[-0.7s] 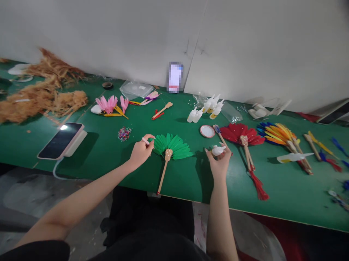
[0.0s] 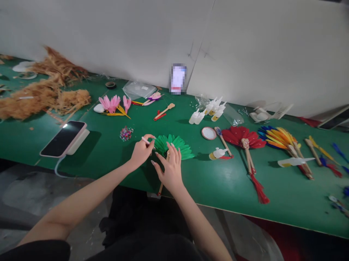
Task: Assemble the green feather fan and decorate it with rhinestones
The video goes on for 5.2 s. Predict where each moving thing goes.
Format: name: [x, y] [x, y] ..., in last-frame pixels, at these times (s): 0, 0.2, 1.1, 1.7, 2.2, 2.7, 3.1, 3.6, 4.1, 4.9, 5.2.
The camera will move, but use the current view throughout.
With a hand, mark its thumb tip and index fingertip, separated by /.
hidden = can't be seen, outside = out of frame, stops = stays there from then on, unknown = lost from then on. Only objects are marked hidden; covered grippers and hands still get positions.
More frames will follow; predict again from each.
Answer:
pink tweezers: [147, 142] [147, 142] [147, 142] [142, 137] [128, 123] [142, 156] [141, 194] [115, 185] [128, 159] [133, 158] [133, 158]
left hand: [155, 141]/[156, 139] [154, 141]/[155, 139] [154, 141]/[154, 140] [149, 135]/[150, 134] [140, 120]/[140, 117] [159, 154]/[163, 149] [154, 191]/[157, 179] [125, 177]/[128, 172] [130, 156]/[138, 148] [133, 156]/[141, 147] [133, 156]/[141, 148]
right hand: [155, 162]/[156, 154] [157, 161]/[157, 154] [155, 160]/[155, 152] [156, 161]/[156, 153] [181, 162]/[177, 160] [162, 169]/[157, 170] [164, 209]/[159, 203] [185, 199]/[179, 200] [155, 166]/[156, 156] [156, 164]/[154, 154] [159, 164]/[158, 156]

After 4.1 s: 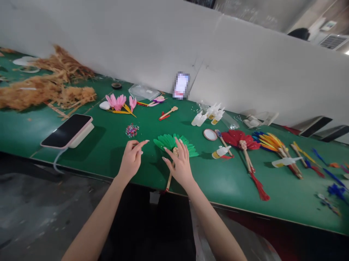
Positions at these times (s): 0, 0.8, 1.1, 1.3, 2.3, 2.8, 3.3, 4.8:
pink tweezers: [137, 152] [141, 153] [141, 152] [142, 151] [135, 118] [152, 115] [151, 114] [184, 116]
small glue bottle with yellow label: [221, 152] [221, 152] [221, 152] [221, 152] [221, 152] [221, 150] [197, 130] hidden
left hand: [139, 149]/[148, 142] [141, 150]/[149, 142] [141, 150]/[149, 142] [142, 149]/[148, 141] [138, 107]/[146, 109] [152, 104]/[160, 115] [158, 108]/[159, 113] [194, 119]/[192, 116]
right hand: [165, 159]/[165, 150] [164, 158]/[163, 149] [169, 157]/[166, 150] [167, 162]/[178, 147] [237, 150]/[249, 144] [217, 148]/[221, 145] [196, 128]/[193, 127] unknown

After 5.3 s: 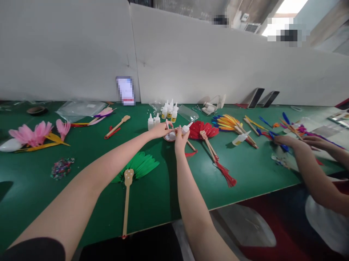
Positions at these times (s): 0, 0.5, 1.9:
pink tweezers: [165, 129] [166, 130] [12, 145]
left hand: [175, 130]/[173, 128] [175, 132]/[174, 129] [28, 129]/[30, 121]
right hand: [179, 126]/[181, 124] [180, 126]/[181, 126] [144, 140]/[151, 132]

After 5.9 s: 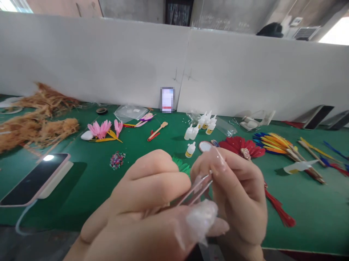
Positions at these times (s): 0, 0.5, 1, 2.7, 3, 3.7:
pink tweezers: hidden [185, 216] hidden hidden [133, 194] [157, 163]
right hand: [209, 158]/[201, 191] [207, 160]/[198, 188] [201, 167]/[197, 206] [204, 161]/[194, 191] [208, 162]/[193, 192] [204, 169]/[202, 201]

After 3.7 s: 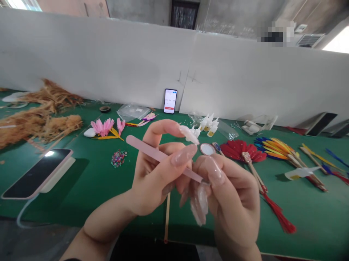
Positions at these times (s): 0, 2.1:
pink tweezers: [166, 159] [148, 176]
left hand: [186, 150]/[187, 118] [183, 165]/[181, 155]
right hand: [210, 167]/[207, 199] [207, 165]/[198, 188]

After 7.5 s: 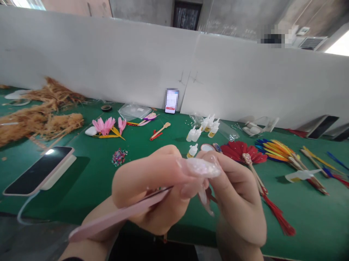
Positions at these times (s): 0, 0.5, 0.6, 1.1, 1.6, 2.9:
pink tweezers: hidden hidden hidden [143, 170] [160, 140] [112, 136]
right hand: [202, 162]/[202, 194] [207, 162]/[210, 198] [211, 161]/[213, 196] [215, 162]/[212, 192] [203, 166]/[203, 169] [132, 139]/[133, 143]

